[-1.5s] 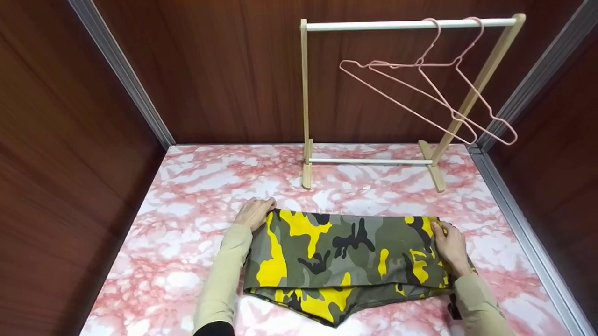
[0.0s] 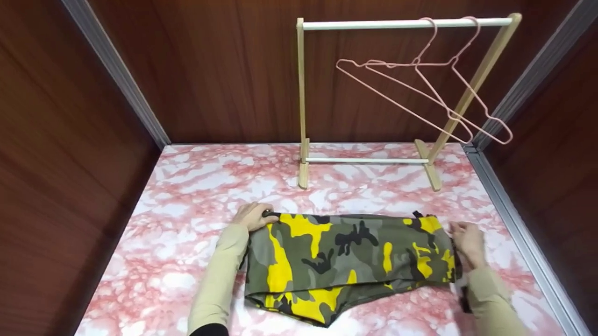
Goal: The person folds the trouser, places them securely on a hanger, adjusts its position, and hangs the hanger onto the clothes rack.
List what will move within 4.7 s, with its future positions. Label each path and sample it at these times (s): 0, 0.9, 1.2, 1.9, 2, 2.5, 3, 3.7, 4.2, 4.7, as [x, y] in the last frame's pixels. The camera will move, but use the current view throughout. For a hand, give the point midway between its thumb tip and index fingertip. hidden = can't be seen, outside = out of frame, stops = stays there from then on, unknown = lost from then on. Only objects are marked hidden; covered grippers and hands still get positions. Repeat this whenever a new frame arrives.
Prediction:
left hand: [281, 213] [282, 215] [288, 210] [284, 212] [285, 212] [281, 213] [280, 211] [274, 213] [267, 263] [254, 254]
right hand: [456, 221] [433, 209] [441, 209] [439, 215] [439, 215] [427, 217] unknown

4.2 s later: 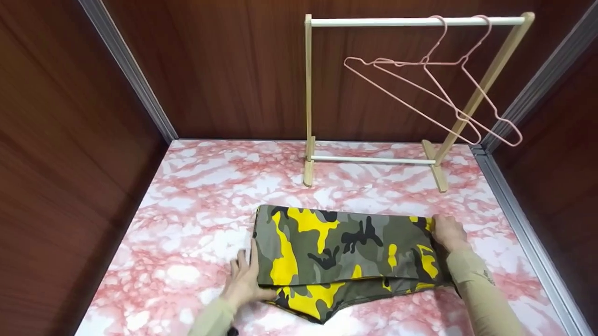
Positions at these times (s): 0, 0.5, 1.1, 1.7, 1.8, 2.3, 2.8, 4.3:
left hand: [269, 258] [257, 249] [260, 247] [279, 241] [281, 227] [287, 209] [285, 207] [350, 269]
right hand: [441, 227] [444, 227] [444, 226] [443, 227] [443, 228] [443, 228] [428, 218] [410, 266]

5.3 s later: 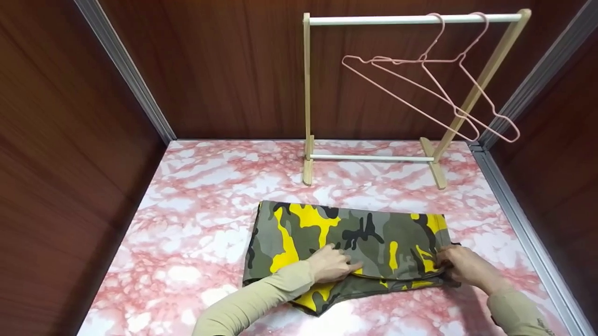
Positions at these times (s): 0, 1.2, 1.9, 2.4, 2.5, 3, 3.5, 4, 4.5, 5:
left hand: [360, 264] [283, 202] [274, 206] [268, 204] [265, 206] [258, 223] [258, 229] stops
right hand: [449, 266] [421, 219] [422, 219] [418, 213] [418, 211] [424, 215] [446, 187] [464, 137] [462, 114] [459, 108]

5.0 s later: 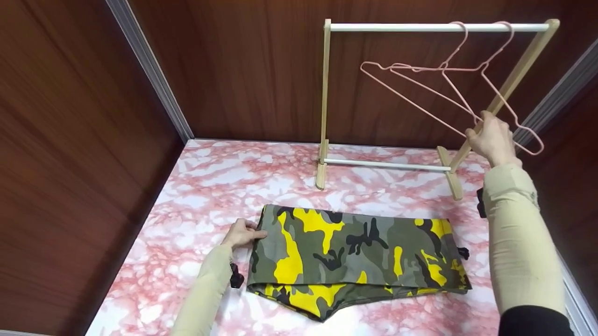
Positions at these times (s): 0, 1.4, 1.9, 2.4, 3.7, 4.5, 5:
pink wire hanger: [436, 97] [440, 95] [442, 102] [439, 97] [362, 197] [354, 225] [343, 234]
right hand: [479, 117] [477, 110] [476, 123] [477, 117] [394, 218] [378, 241] [358, 241]

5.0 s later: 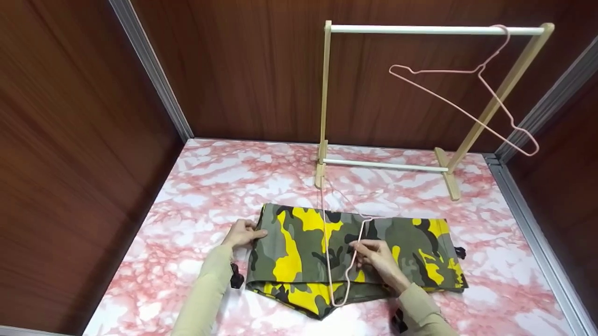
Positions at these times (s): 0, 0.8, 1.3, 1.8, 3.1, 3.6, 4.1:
pink wire hanger: [342, 233] [338, 245] [336, 246] [317, 243] [308, 241] [310, 242] [314, 243]
left hand: [269, 229] [268, 229] [269, 229] [269, 228] [278, 216] [292, 209] [301, 207]
right hand: [356, 240] [352, 234] [355, 229] [335, 228] [325, 220] [328, 220] [332, 221]

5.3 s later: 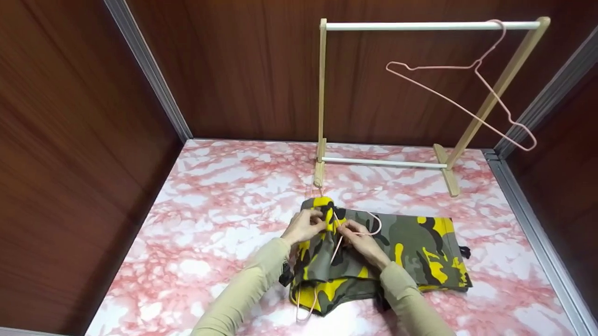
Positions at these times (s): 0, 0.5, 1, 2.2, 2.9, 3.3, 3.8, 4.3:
pink wire hanger: [324, 244] [327, 246] [328, 248] [328, 250] [327, 249] [325, 247] [318, 245] [299, 245]
left hand: [328, 215] [331, 238] [331, 239] unknown
right hand: [343, 227] [347, 230] [348, 233] [349, 234] [351, 236] [348, 235] [342, 229] [318, 236]

